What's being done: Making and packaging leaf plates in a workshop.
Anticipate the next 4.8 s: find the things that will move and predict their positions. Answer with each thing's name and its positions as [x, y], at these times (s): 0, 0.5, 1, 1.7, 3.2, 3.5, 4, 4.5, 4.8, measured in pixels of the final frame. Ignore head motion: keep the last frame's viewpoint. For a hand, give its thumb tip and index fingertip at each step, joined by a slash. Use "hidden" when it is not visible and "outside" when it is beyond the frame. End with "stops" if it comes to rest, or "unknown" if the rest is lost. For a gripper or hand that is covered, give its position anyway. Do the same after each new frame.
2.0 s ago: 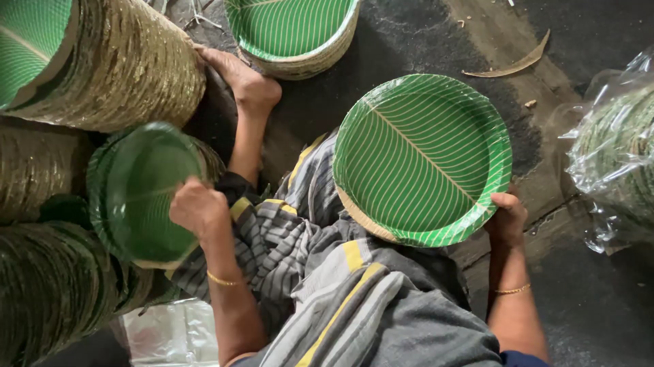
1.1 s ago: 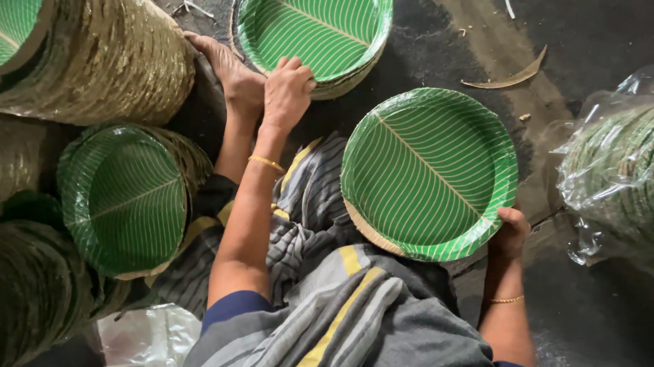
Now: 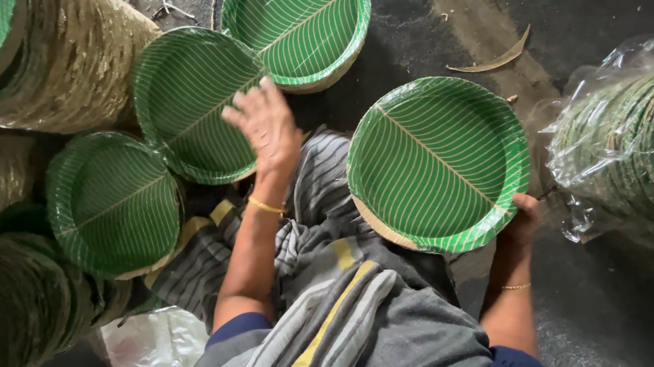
stack of green leaf plates: [438, 164] [435, 170] [434, 162] [429, 162] [425, 172] [427, 217] [427, 172] [425, 167] [432, 189]
green leaf plate: [202, 106] [203, 123] [203, 123] hidden hidden hidden hidden hidden hidden
green leaf plate: [296, 26] [292, 14] [229, 23] [200, 121] [196, 115] stops
green leaf plate: hidden [292, 41] [292, 41] [292, 41] [274, 52] [406, 139] [424, 163] [421, 158] [427, 171]
green leaf plate: hidden hidden hidden hidden hidden [284, 45] [284, 43] [341, 70] [388, 97]
left hand: [296, 124]/[259, 78] [301, 37]/[304, 43] [238, 6]/outside [265, 151]/[256, 150] [302, 75]/[299, 75] [414, 211]/[413, 205] [317, 94]/[315, 92] [363, 113]/[363, 110] [395, 160]/[396, 153]
right hand: [520, 198]/[500, 188] [516, 202]/[496, 185] [514, 195]/[497, 185] [507, 189]/[489, 177] [502, 198]/[481, 183] [497, 194]/[490, 172] [509, 195]/[485, 175] [496, 192]/[483, 176] [496, 193]/[482, 183]

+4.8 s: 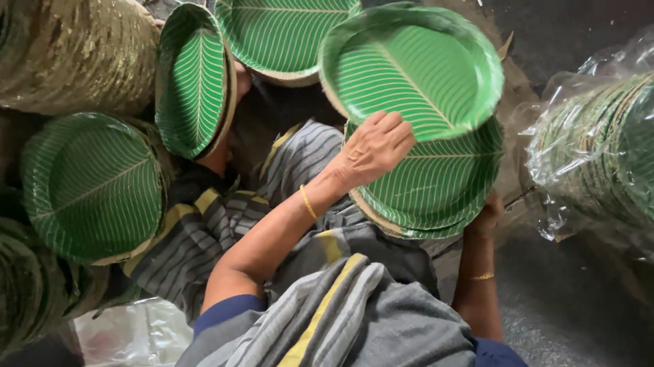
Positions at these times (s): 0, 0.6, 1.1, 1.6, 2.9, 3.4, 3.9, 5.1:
stack of green leaf plates: [427, 183] [423, 199] [426, 203] [410, 135] [415, 163] [420, 201] [337, 127] [241, 158]
green leaf plate: [192, 81] [192, 81] [192, 81] [200, 39] [169, 72] [169, 72] [169, 72] hidden
green leaf plate: [411, 73] [437, 94] [433, 98] [416, 136] hidden hidden hidden hidden
green leaf plate: [284, 20] [284, 20] [284, 20] [284, 20] [291, 4] [380, 118] [330, 121] hidden
left hand: [401, 147]/[403, 139] [399, 189]/[396, 184] [387, 191]/[385, 188] [234, 76]/[227, 62] [322, 52]/[325, 51] [382, 186]/[381, 181] [339, 217]/[337, 215] [231, 209]/[226, 193]
right hand: [489, 192]/[477, 182] [490, 180]/[474, 167] [491, 183]/[470, 171] [492, 176]/[473, 167] [464, 171]/[450, 159] [395, 136]/[383, 134] [403, 162]/[397, 166] [250, 172]/[254, 136]

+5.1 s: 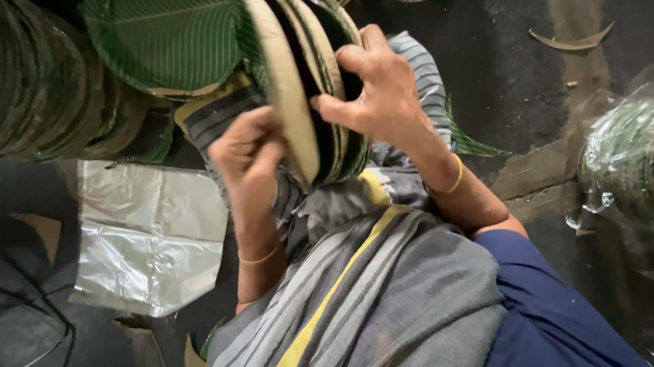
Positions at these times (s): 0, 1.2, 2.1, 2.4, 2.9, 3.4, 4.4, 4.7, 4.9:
left hand: [280, 138]/[282, 119] [308, 147]/[285, 118] [324, 144]/[308, 148] [324, 149]/[316, 146] [328, 143]/[319, 133] [220, 159]/[210, 146] [354, 157]/[319, 122] [348, 154]/[325, 131] [347, 155]/[323, 122]
right hand: [316, 106]/[333, 68] [321, 90]/[326, 51] [324, 97]/[334, 59] [322, 97]/[336, 62] [324, 112]/[335, 60] [344, 119]/[345, 60] [327, 133]/[340, 69] [328, 139]/[343, 76] [333, 136]/[345, 78]

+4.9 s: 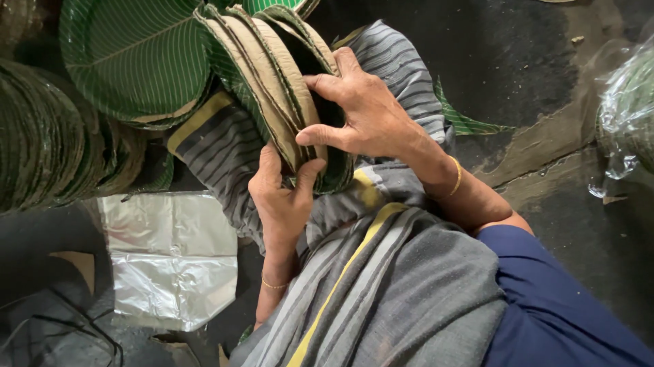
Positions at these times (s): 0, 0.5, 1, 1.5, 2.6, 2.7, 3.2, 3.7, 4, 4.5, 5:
stack of green leaf plates: [278, 94] [313, 92] [412, 67] [403, 65] [424, 56] [434, 65] [429, 72] [449, 66] [452, 65] [439, 60] [437, 62]
left hand: [320, 158]/[289, 131] [319, 144]/[300, 136] [331, 126]/[350, 110] [346, 52]/[344, 43] [365, 37]/[359, 37] [364, 75]/[358, 73] [388, 17]/[373, 23] [390, 40]/[363, 47] [397, 21]/[379, 34] [328, 5]/[360, 42] [380, 4]/[366, 33]
right hand: [300, 144]/[301, 82] [350, 120]/[350, 55] [498, 43]/[492, 54] [467, 64]/[478, 52] [385, 112]/[392, 40] [386, 71]/[415, 11] [354, 112]/[368, 52] [370, 89]/[389, 34] [373, 94]/[388, 40] [398, 93]/[409, 36] [362, 109]/[372, 53]

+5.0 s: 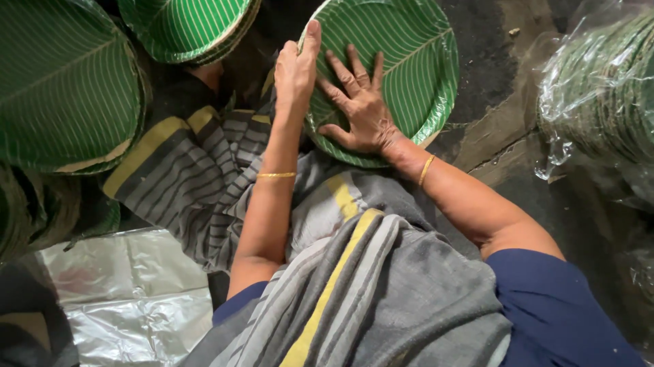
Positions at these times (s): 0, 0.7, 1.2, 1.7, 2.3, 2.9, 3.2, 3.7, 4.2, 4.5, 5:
stack of green leaf plates: [380, 76] [376, 76] [379, 75] [374, 76] [379, 75] [363, 91] [304, 97] [300, 96] [302, 100] [305, 100] [375, 67]
left hand: [316, 28]/[308, 55] [271, 39]/[306, 75] [319, 74]/[311, 81] [309, 47]/[297, 68] [290, 34]/[297, 69] [292, 75]/[285, 89] [267, 102]/[248, 94] [322, 145]/[307, 129] [308, 146]/[301, 137] [312, 148]/[305, 139] [330, 120]/[330, 94]
right hand: [316, 133]/[316, 78] [336, 114]/[337, 62] [322, 125]/[323, 73] [306, 136]/[309, 83] [308, 136]/[299, 102] [435, 75]/[425, 18] [331, 16]/outside [307, 0]/[294, 32] outside [345, 1]/outside [446, 60]/[439, 18]

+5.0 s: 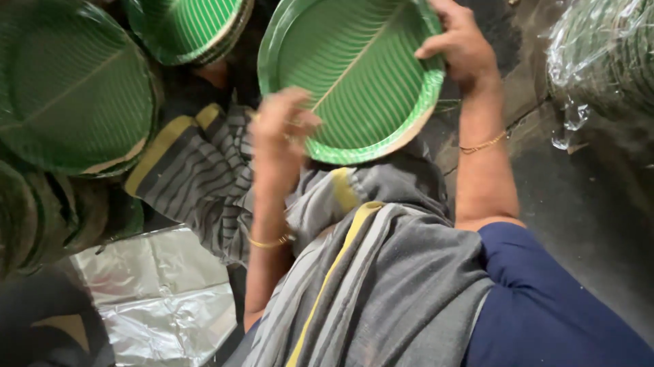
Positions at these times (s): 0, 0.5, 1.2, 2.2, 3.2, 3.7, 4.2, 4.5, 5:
stack of green leaf plates: [353, 71] [354, 78] [357, 84] [340, 92] [342, 93] [324, 110] [326, 123] [318, 134] [290, 169]
left hand: [310, 125]/[306, 101] [291, 67]/[289, 76] [298, 54]/[299, 69] [259, 66]/[222, 50] [211, 123]/[196, 116] [253, 97]/[266, 118] [280, 96]/[284, 104] [186, 203]/[165, 189] [177, 244]/[174, 246]
right hand: [418, 55]/[405, 18] [389, 66]/[412, 3] [311, 146]/[308, 73] [309, 159]/[287, 99] [314, 160]/[295, 100] [303, 174]/[281, 114] [305, 188]/[285, 130] [305, 185]/[289, 125] [277, 182]/[275, 136]

